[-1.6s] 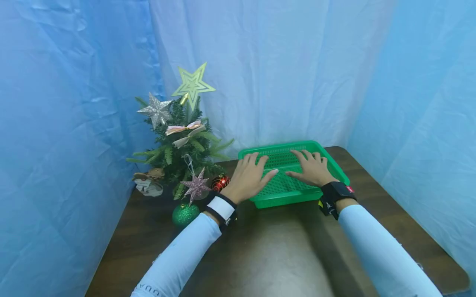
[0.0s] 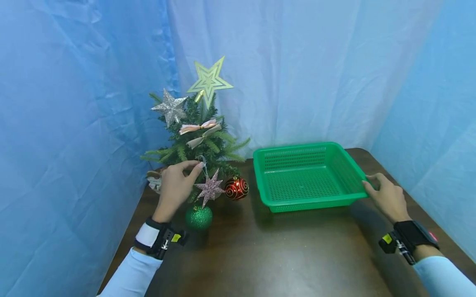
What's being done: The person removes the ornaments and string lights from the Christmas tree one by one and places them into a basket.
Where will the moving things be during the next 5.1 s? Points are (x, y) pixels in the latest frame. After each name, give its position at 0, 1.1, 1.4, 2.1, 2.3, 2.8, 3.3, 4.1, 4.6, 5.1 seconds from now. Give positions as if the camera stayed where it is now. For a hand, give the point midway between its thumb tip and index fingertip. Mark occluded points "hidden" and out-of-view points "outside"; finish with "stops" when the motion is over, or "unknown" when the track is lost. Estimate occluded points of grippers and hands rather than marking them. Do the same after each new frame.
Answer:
pink glitter star ornament: (210, 188) (210, 183) (213, 181) (245, 179) (252, 177) (259, 176) (263, 173) (269, 173) (274, 174) (278, 174)
left hand: (200, 162) (200, 154) (207, 152) (239, 150) (245, 149) (255, 147) (261, 147) (267, 148) (273, 149) (277, 150)

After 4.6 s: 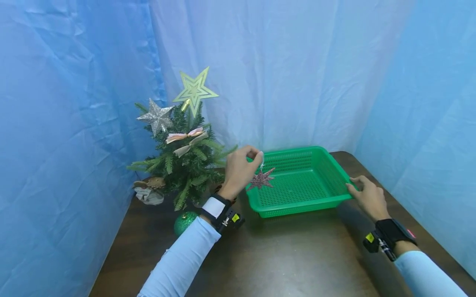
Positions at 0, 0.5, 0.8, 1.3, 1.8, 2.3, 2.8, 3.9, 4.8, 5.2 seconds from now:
pink glitter star ornament: (262, 179) (266, 179) (266, 178) (268, 182) (271, 184) (274, 183) (280, 185) (284, 191) stops
left hand: (260, 154) (264, 155) (264, 156) (267, 159) (270, 161) (273, 161) (278, 164) (284, 170) (281, 175) (280, 174)

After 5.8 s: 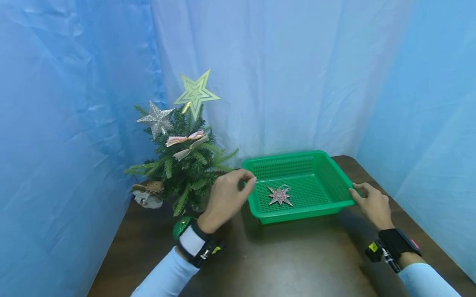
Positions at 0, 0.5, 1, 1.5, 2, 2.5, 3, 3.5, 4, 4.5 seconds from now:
green glitter ball ornament: (183, 228) (183, 228) (188, 229) (188, 229) (176, 224) (177, 220) (181, 234) (196, 232) (211, 222) (228, 213)
left hand: (252, 179) (170, 208) (181, 215) (182, 212) (168, 205) (166, 204) (174, 208) (188, 204) (205, 197) (225, 189)

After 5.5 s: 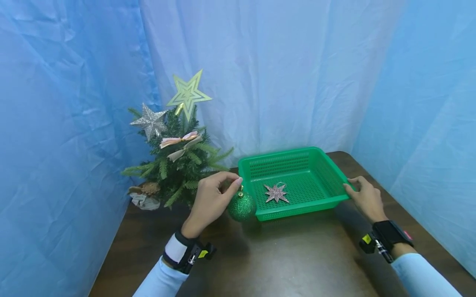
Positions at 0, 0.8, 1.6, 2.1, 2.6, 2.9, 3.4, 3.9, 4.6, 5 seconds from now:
green glitter ball ornament: (242, 206) (251, 201) (257, 197) (259, 195) (259, 193) (260, 193) (260, 193) (263, 193) (270, 197) (272, 200)
left hand: (239, 180) (249, 177) (255, 172) (258, 170) (259, 169) (260, 169) (261, 171) (263, 170) (270, 176) (271, 179)

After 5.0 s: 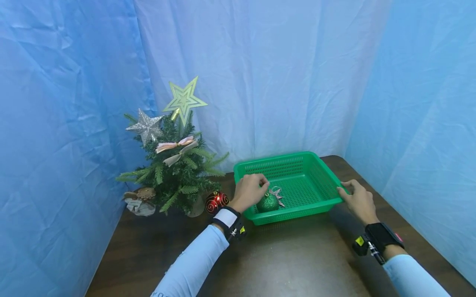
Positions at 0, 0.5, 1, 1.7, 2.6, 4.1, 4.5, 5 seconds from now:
red ball ornament with gold swirls: (217, 202) (217, 202) (217, 202) (214, 197) (210, 194) (226, 193) (238, 189) (247, 190)
left hand: (267, 183) (268, 187) (233, 181) (215, 186) (211, 177) (230, 173) (237, 172) (244, 172)

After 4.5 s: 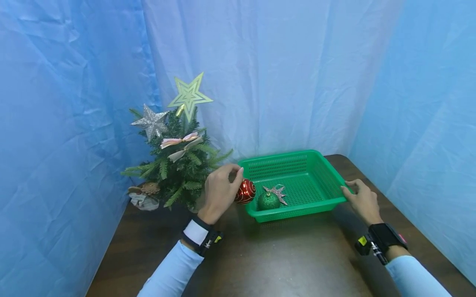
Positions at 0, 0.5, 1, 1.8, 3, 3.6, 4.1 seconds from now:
red ball ornament with gold swirls: (245, 191) (251, 191) (257, 191) (266, 189) (277, 191) (280, 191) (284, 192)
left hand: (241, 170) (248, 170) (254, 169) (263, 168) (274, 170) (278, 170) (283, 172)

